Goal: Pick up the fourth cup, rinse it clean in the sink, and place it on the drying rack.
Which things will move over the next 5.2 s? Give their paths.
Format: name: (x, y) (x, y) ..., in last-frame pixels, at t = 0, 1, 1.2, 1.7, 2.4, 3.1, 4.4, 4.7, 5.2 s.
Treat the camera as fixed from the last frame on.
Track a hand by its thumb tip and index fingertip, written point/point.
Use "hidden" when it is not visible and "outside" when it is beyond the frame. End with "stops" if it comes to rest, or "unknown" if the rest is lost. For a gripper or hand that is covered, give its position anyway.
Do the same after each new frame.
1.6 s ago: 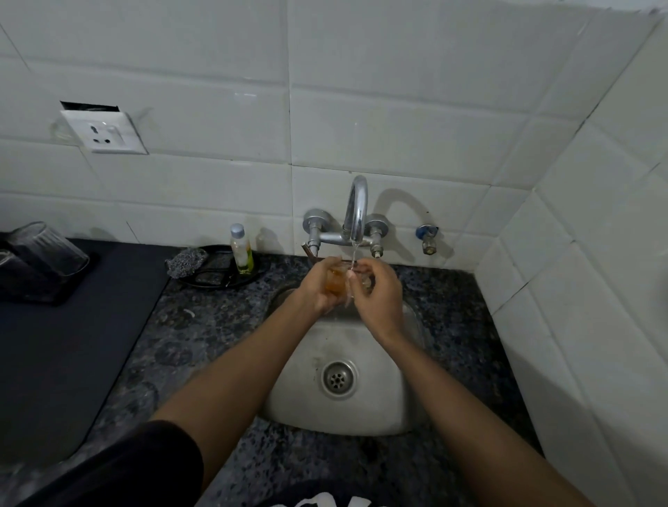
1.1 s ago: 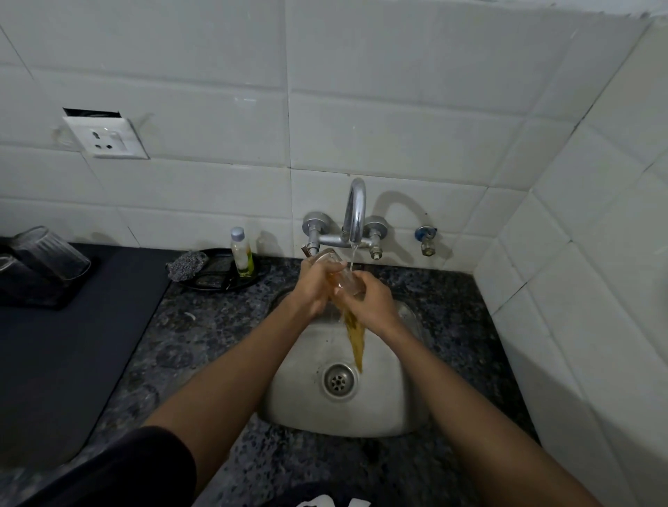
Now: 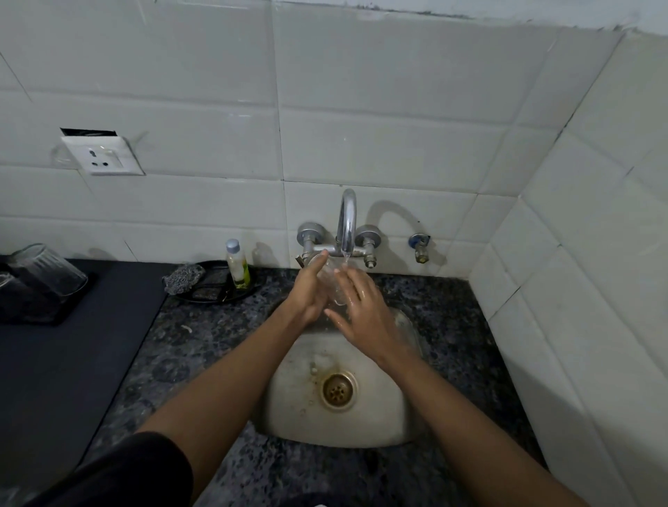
clear drinking glass: (334, 282) (335, 284) (337, 285) (339, 287) (338, 285) (333, 290) (354, 289) stops
left hand: (331, 253)/(350, 266) (335, 257)/(350, 270) (330, 263)/(348, 276) (338, 264)/(347, 273) (339, 263)/(349, 269) (335, 262)/(345, 274) (343, 298)/(351, 265) (342, 300)/(357, 264) (345, 305)/(347, 276)
right hand: (327, 305)/(338, 269) (341, 305)/(328, 273) (323, 303)/(334, 267) (334, 298)/(342, 267) (329, 295)/(335, 265) (332, 309)/(323, 277) (343, 294)/(358, 279) (347, 289)/(353, 287) (338, 296)/(355, 278)

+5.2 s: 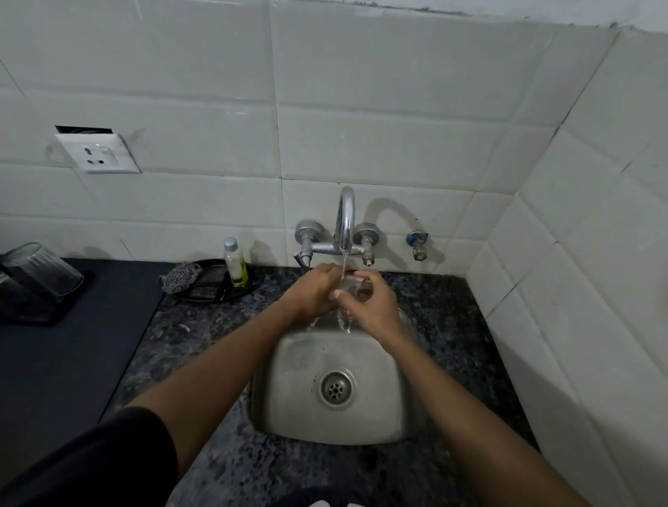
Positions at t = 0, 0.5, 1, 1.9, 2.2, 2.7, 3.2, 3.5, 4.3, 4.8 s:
clear drinking glass: (351, 289) (347, 292) (349, 289) (340, 298) (334, 289) stops
left hand: (343, 302)/(345, 274) (340, 303)/(343, 281) (341, 297)/(344, 279) (342, 277)/(354, 285) (337, 278)/(342, 283) (330, 272)/(347, 279) (334, 276)/(351, 280) (335, 269)/(345, 280) (337, 266)/(352, 274) (345, 271)/(357, 279)
right hand: (337, 293)/(353, 276) (337, 308)/(343, 279) (337, 298)/(349, 276) (334, 315)/(339, 273) (346, 313)/(334, 292) (335, 307)/(339, 311) (336, 306)/(334, 296) (341, 300)/(333, 286) (349, 297)/(333, 281) (349, 300)/(337, 283)

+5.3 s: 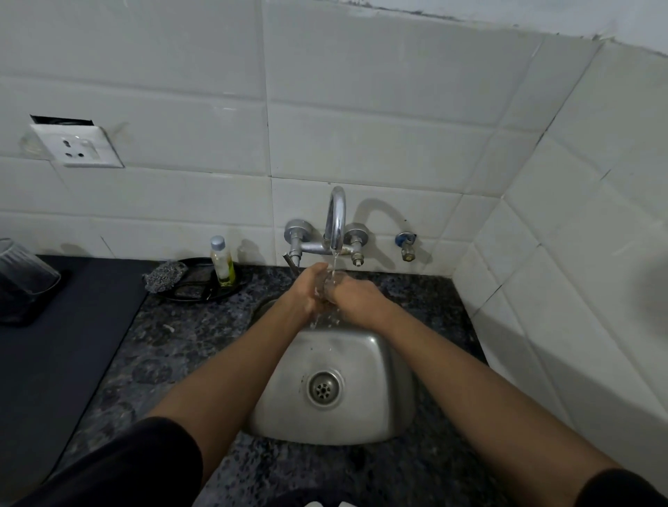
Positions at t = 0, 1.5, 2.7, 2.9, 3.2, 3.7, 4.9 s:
clear drinking glass: (328, 286) (324, 292) (324, 288) (328, 287) (329, 285) (332, 278) (321, 300)
left hand: (328, 270)/(341, 282) (326, 273)/(331, 281) (304, 262)/(295, 270) (299, 261)/(294, 269) (299, 262)/(295, 268) (300, 262)/(292, 265) (296, 307)/(284, 304)
right hand: (334, 301)/(325, 289) (320, 309)/(319, 304) (310, 293)/(320, 296) (311, 295)/(326, 284) (311, 300)/(331, 275) (311, 294)/(334, 258) (301, 320)/(323, 288)

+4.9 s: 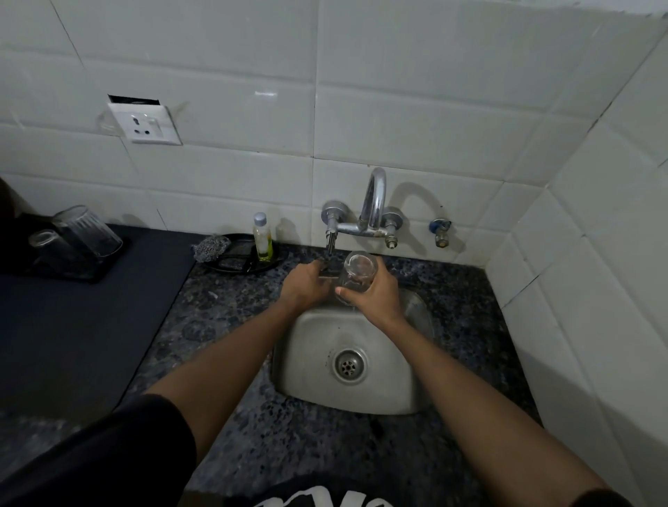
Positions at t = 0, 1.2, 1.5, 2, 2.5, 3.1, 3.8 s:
clear drinking glass: (356, 276) (237, 261) (130, 255) (75, 241) (72, 247) stops
left hand: (331, 281)/(320, 278) (207, 297)/(199, 298) (119, 314)/(92, 303) (101, 304)/(70, 299) stops
right hand: (336, 292)/(358, 265) (216, 280)/(237, 249) (109, 276)/(133, 246) (61, 262)/(74, 235) (61, 268)/(78, 239) (60, 267)/(80, 238) (78, 264)/(89, 241)

